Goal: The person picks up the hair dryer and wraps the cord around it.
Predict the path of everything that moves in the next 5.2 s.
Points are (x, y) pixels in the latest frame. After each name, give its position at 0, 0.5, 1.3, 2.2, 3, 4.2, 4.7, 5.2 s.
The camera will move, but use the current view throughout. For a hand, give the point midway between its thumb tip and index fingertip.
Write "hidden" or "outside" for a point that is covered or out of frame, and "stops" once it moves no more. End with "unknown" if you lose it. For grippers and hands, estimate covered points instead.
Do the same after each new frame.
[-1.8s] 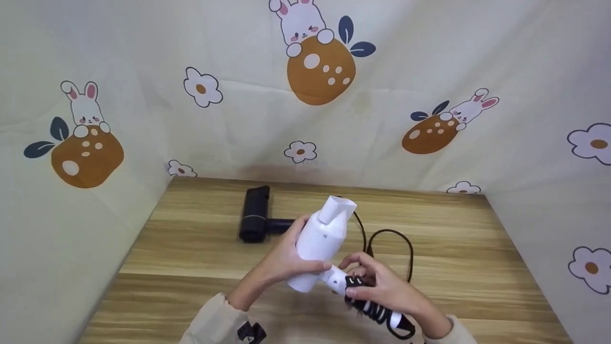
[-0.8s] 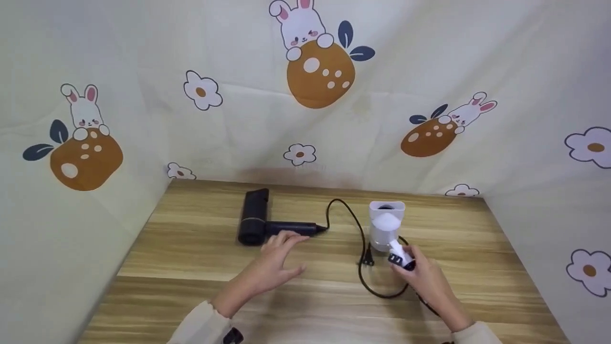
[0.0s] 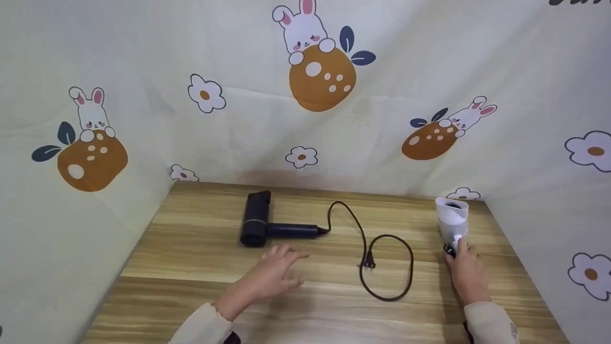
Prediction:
white hair dryer: (454, 227) (443, 221) stops
black hair dryer: (264, 226) (264, 226) (264, 226) (265, 226) (266, 227) (294, 236) (298, 242) (292, 236)
left hand: (303, 269) (299, 270) (290, 256) (248, 218) (255, 229) (281, 232) (283, 234) (279, 231)
right hand: (448, 253) (438, 245) (428, 251) (390, 279) (402, 275) (393, 245) (387, 241) (359, 252)

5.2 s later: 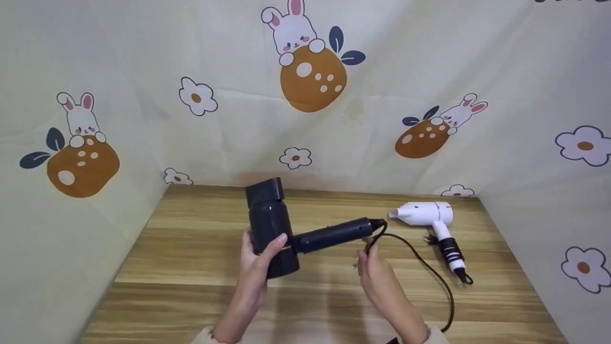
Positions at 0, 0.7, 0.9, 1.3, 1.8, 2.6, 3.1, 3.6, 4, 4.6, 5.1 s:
black hair dryer: (285, 238) (287, 246) (293, 254) (286, 243) (279, 232) (289, 244) (293, 248) (284, 233) (283, 231) (290, 241) (299, 255)
left hand: (272, 233) (276, 234) (280, 239) (273, 233) (266, 227) (276, 231) (280, 234) (269, 225) (271, 222) (277, 228) (290, 238)
right hand: (354, 252) (355, 276) (361, 259) (356, 249) (357, 263) (370, 255) (374, 253) (360, 266) (356, 275) (375, 259) (373, 252)

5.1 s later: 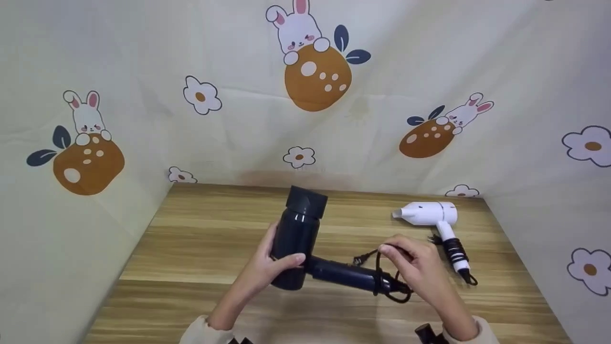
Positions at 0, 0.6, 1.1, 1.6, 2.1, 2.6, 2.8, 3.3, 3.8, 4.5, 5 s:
black hair dryer: (303, 254) (300, 253) (298, 247) (283, 233) (284, 235) (294, 242) (299, 247) (301, 251) (292, 238) (287, 231) (286, 228)
left hand: (293, 237) (288, 239) (286, 237) (270, 225) (272, 226) (282, 228) (288, 234) (288, 237) (278, 230) (275, 223) (273, 219)
right hand: (378, 252) (372, 257) (371, 268) (348, 273) (352, 280) (368, 265) (367, 255) (367, 247) (355, 255) (351, 273) (364, 274)

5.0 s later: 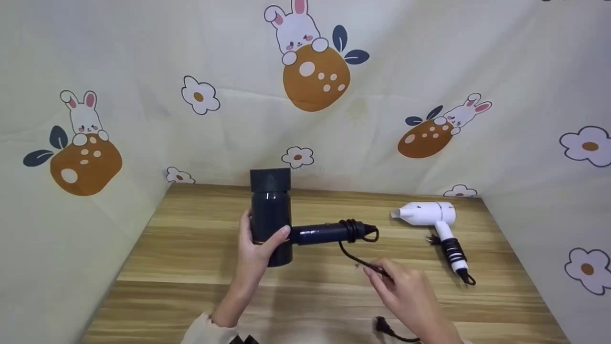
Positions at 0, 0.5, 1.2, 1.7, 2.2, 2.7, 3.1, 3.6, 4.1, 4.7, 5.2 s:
black hair dryer: (284, 228) (292, 237) (309, 258) (309, 257) (300, 243) (293, 237) (293, 237) (302, 247) (308, 260) (309, 263) (298, 245)
left hand: (272, 220) (280, 223) (301, 242) (300, 242) (287, 232) (279, 227) (281, 227) (290, 233) (301, 245) (301, 248) (284, 234)
right hand: (363, 274) (367, 271) (370, 262) (366, 269) unknown

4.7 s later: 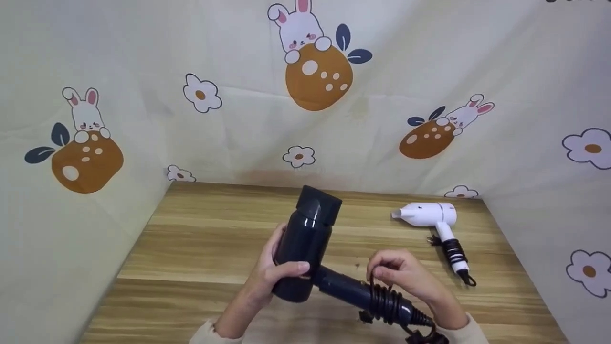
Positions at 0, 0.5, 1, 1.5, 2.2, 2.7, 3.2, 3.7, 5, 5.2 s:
black hair dryer: (310, 263) (299, 245) (292, 237) (299, 241) (311, 253) (312, 260) (312, 260) (309, 251) (313, 253) (315, 257)
left hand: (302, 247) (285, 233) (279, 227) (285, 228) (302, 236) (305, 244) (302, 245) (296, 237) (303, 238) (307, 241)

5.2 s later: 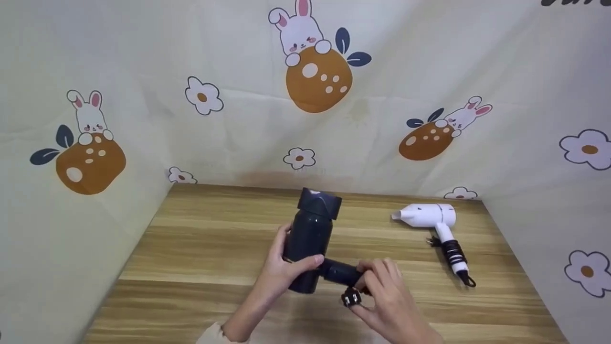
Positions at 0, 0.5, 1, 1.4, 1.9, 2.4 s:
black hair dryer: (315, 257) (327, 268) (342, 258) (380, 236) (420, 234) hidden
left hand: (307, 241) (323, 254) (324, 257) (321, 267) (320, 270) unknown
right hand: (346, 295) (340, 302) (356, 291) (388, 269) (420, 267) unknown

